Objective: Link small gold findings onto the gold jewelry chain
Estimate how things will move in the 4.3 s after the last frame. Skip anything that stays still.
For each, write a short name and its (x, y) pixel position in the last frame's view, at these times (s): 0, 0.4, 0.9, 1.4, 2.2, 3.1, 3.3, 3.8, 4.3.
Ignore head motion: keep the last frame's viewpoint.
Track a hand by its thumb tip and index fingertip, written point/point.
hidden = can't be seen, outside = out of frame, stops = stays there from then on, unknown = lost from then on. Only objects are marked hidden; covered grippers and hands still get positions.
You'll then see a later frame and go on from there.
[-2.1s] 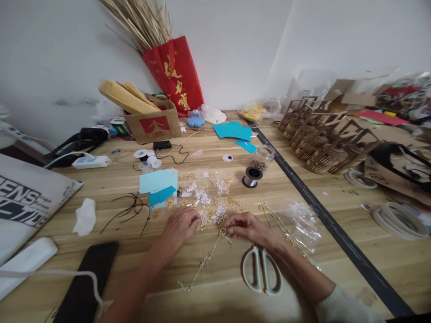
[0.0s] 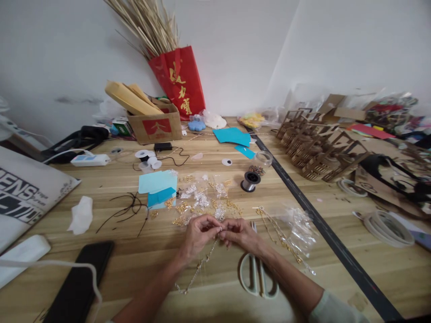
small gold finding: (221, 228) (217, 223) (215, 229) (213, 232) (216, 236) stops
left hand: (223, 228)/(222, 228) (213, 224)/(220, 224) (215, 232)/(216, 234) (214, 235)/(210, 235) (221, 242)/(220, 235) (217, 238)/(217, 242) stops
right hand: (219, 237)/(219, 236) (222, 231)/(221, 232) (223, 230)/(221, 232) (223, 228)/(222, 230) (218, 237)/(217, 240) stops

